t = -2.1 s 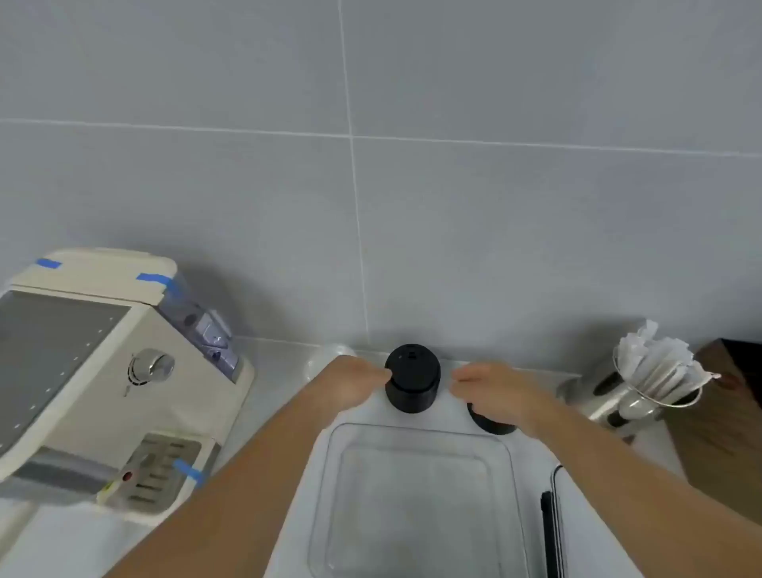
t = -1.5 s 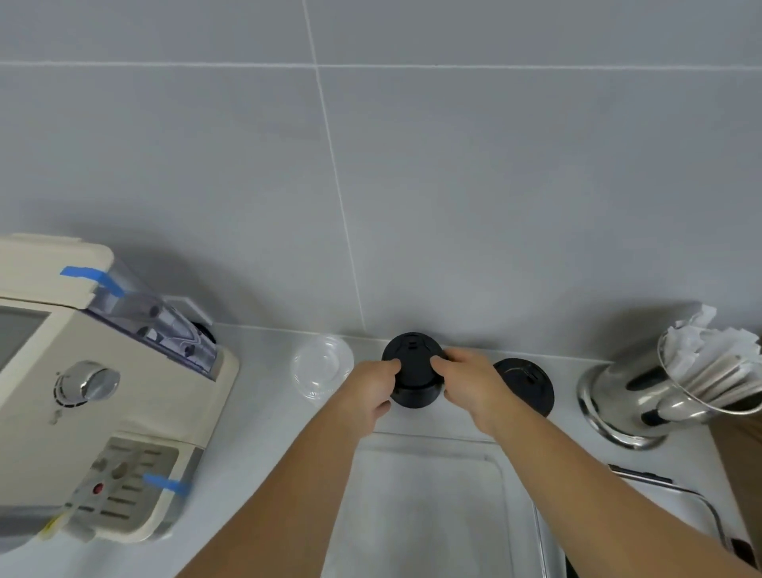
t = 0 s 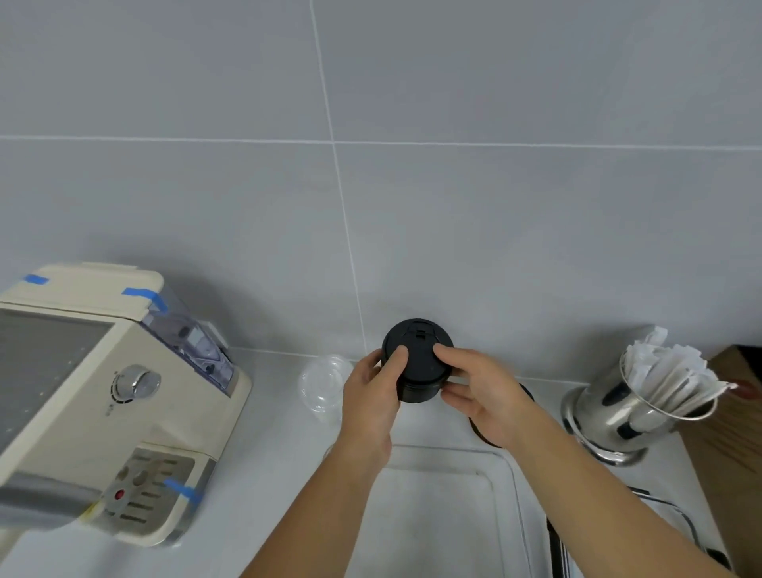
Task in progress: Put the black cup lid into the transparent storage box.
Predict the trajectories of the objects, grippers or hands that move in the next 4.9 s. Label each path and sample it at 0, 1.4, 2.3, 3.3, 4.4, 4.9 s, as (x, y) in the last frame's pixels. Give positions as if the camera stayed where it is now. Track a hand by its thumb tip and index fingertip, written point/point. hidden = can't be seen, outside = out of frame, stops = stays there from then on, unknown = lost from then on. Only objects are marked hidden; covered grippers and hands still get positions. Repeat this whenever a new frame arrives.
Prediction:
stack of black cup lids: (417, 359) (477, 504) (484, 533) (456, 517) (474, 509) (473, 504)
left hand: (408, 351)/(397, 349) (473, 543)/(438, 481) (479, 557)/(462, 519) (473, 509)/(416, 471) (493, 537)/(444, 477) (491, 531)/(459, 479)
right hand: (434, 352)/(430, 354) (508, 524)/(498, 479) (528, 567)/(517, 525) outside/(507, 518) (530, 568)/(521, 508) (531, 569)/(522, 508)

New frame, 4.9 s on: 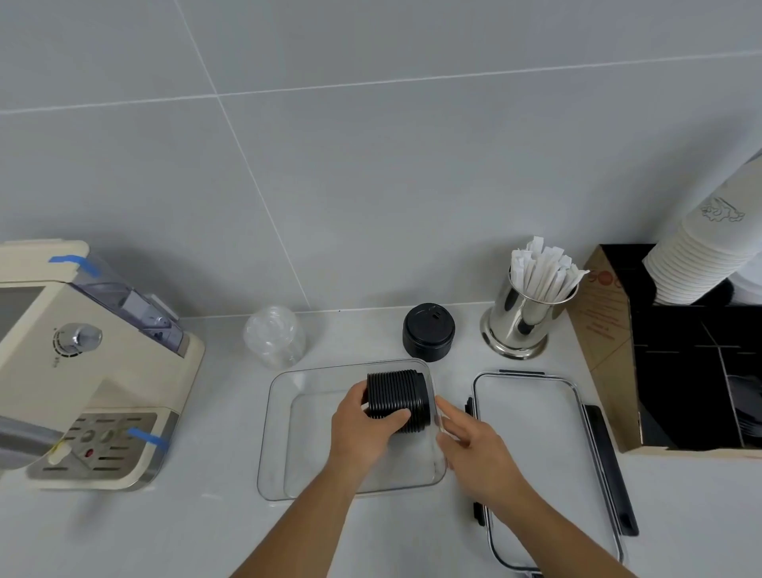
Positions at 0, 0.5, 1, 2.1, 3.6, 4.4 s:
stack of black cup lids: (429, 331) (429, 331) (429, 331) (428, 323) (423, 310) (400, 354)
left hand: (408, 413)/(384, 383) (391, 407)/(377, 385) (354, 384)/(351, 373) (416, 325)/(412, 339) (408, 310)/(403, 303) (376, 363)/(363, 325)
right hand: (441, 435)/(434, 395) (439, 431)/(428, 407) (446, 397)/(442, 384) (442, 328)/(437, 327) (439, 325)/(433, 307) (423, 363)/(422, 318)

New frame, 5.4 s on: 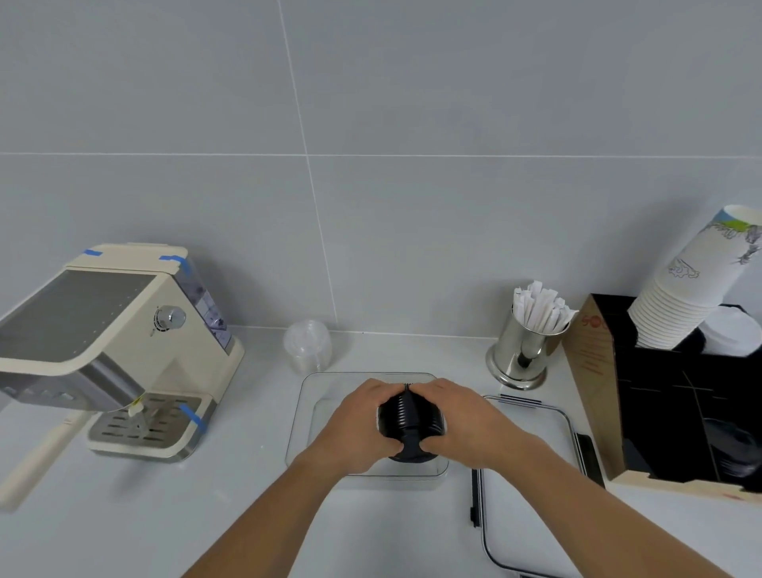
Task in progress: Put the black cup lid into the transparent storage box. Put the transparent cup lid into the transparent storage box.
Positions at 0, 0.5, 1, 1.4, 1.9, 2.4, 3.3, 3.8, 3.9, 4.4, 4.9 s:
stack of black cup lids: (411, 425) (412, 443) (414, 449) stops
left hand: (400, 446)/(413, 388) (406, 444)/(389, 405) (406, 435)/(411, 428) (411, 439)/(412, 439) (410, 441)/(407, 442) (399, 434)/(377, 444) (231, 436)/(245, 440) (232, 393)/(242, 397) (240, 382)/(251, 386) (273, 352)/(278, 354) (293, 346)/(294, 350)
right hand: (424, 442)/(406, 391) (425, 452)/(418, 400) (422, 463)/(420, 410) (448, 460)/(434, 415) (449, 460)/(433, 424) (454, 443)/(443, 429) (364, 394)/(364, 389) (335, 350)/(336, 348) (329, 341)/(329, 340) (319, 333)/(321, 336) (315, 338)/(314, 339)

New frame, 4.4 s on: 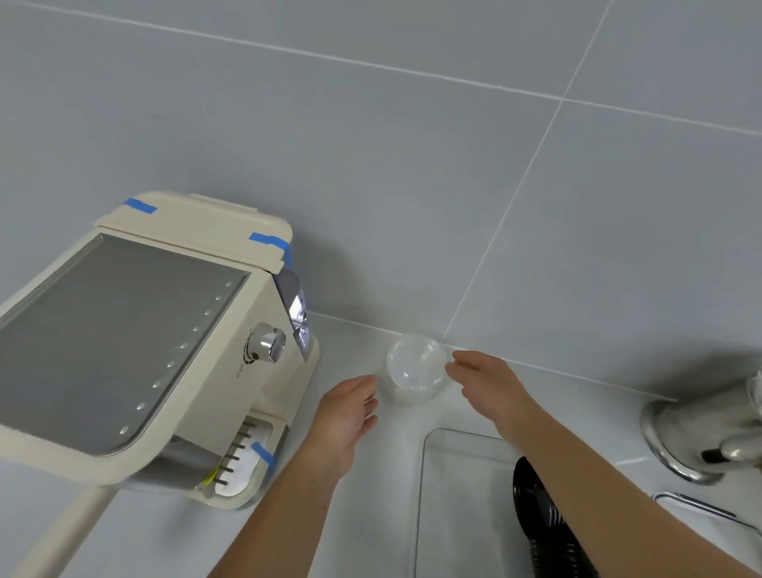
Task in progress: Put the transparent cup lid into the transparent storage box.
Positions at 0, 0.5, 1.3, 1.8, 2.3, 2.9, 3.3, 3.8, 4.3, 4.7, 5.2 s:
stack of transparent cup lids: (416, 367) (412, 365) (410, 369) (412, 359) (435, 382) (491, 477) (489, 503) (467, 501) (466, 499) (463, 507) (460, 515)
left hand: (376, 380)/(376, 378) (397, 370)/(397, 376) (395, 368)/(387, 367) (393, 366)/(398, 367) (413, 394)/(402, 375) (476, 521)/(458, 460) (486, 555)/(455, 489) (465, 555)/(468, 536) (459, 507)/(459, 506) (448, 493)/(452, 503) (444, 526)/(438, 535)
right hand: (447, 369)/(446, 371) (424, 362)/(420, 361) (422, 370)/(421, 369) (427, 357)/(427, 356) (455, 378)/(452, 367) (507, 460)/(499, 441) (507, 489)/(497, 473) (481, 471)/(470, 470) (477, 467)/(463, 468) (470, 471)/(460, 475) (463, 492)/(457, 485)

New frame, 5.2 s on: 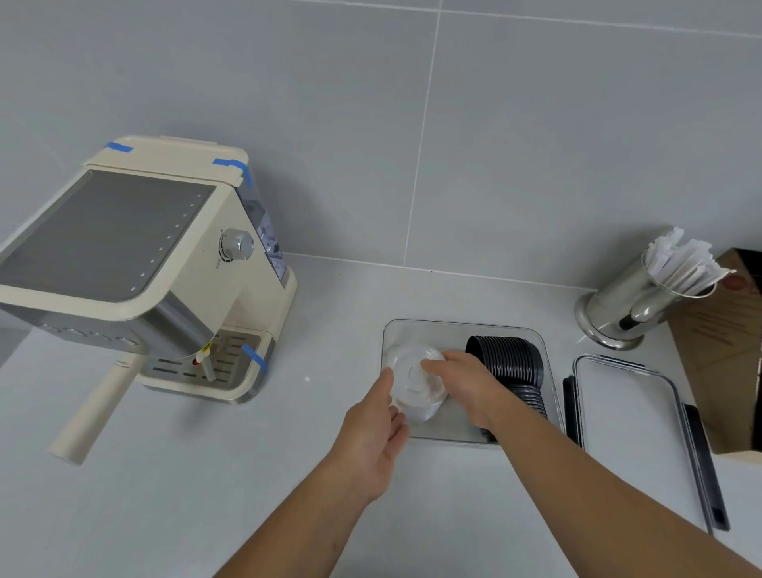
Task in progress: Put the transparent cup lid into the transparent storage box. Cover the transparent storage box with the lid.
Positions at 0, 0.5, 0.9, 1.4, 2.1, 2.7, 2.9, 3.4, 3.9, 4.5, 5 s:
stack of transparent cup lids: (417, 381) (414, 397) (417, 402) (418, 380) (416, 363) (419, 357) (418, 357) (419, 353) (415, 359) (409, 360) (409, 360)
left hand: (394, 373)/(398, 394) (375, 394)/(378, 390) (390, 408)/(393, 397) (391, 418)/(397, 397) (387, 414)/(390, 394) (387, 413)/(389, 392) (387, 412)/(387, 392) (387, 411)/(386, 391) (389, 418)/(388, 402) (375, 413)/(374, 417) (467, 438)/(469, 437)
right hand: (420, 367)/(417, 367) (422, 383)/(433, 401) (419, 396)/(431, 404) (412, 376)/(424, 368) (429, 364)/(422, 364) (427, 369)/(422, 368) (434, 361)/(431, 367) (430, 368)/(430, 375) (436, 362)/(437, 371) (483, 373)/(469, 382) (643, 422)/(599, 420)

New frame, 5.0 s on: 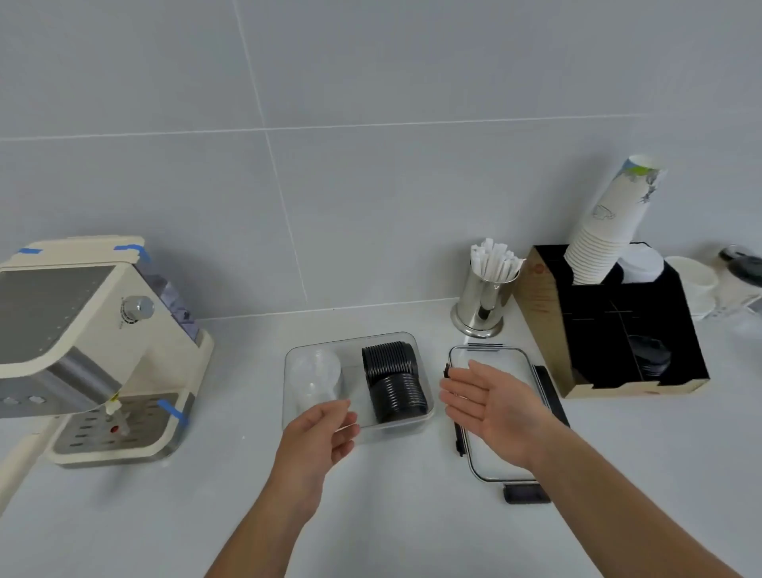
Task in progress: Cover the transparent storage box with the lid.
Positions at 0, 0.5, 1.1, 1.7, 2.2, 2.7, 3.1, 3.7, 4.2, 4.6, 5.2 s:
clear box lid with black latches: (500, 414) (500, 414) (500, 414) (519, 416) (516, 413) (520, 417) (530, 409) (521, 370) (470, 347) (422, 325) (425, 293)
left hand: (347, 407)/(353, 408) (447, 430)/(451, 433) (481, 433)/(477, 429) (492, 430)/(503, 419) (491, 427)/(501, 416) (494, 436)/(509, 426) (509, 431)/(520, 429) (491, 404)/(498, 410) (434, 375)/(443, 380) (403, 344)/(416, 346) (322, 276)/(373, 291)
right hand: (466, 365)/(446, 374) (605, 381)/(573, 386) (619, 402)/(599, 409) (593, 400)/(580, 408) (580, 422)/(572, 414) (591, 424)/(578, 413) (607, 406)/(595, 402) (605, 347)/(585, 359) (526, 341)/(532, 296) (484, 313)/(473, 274) (482, 300)/(467, 263)

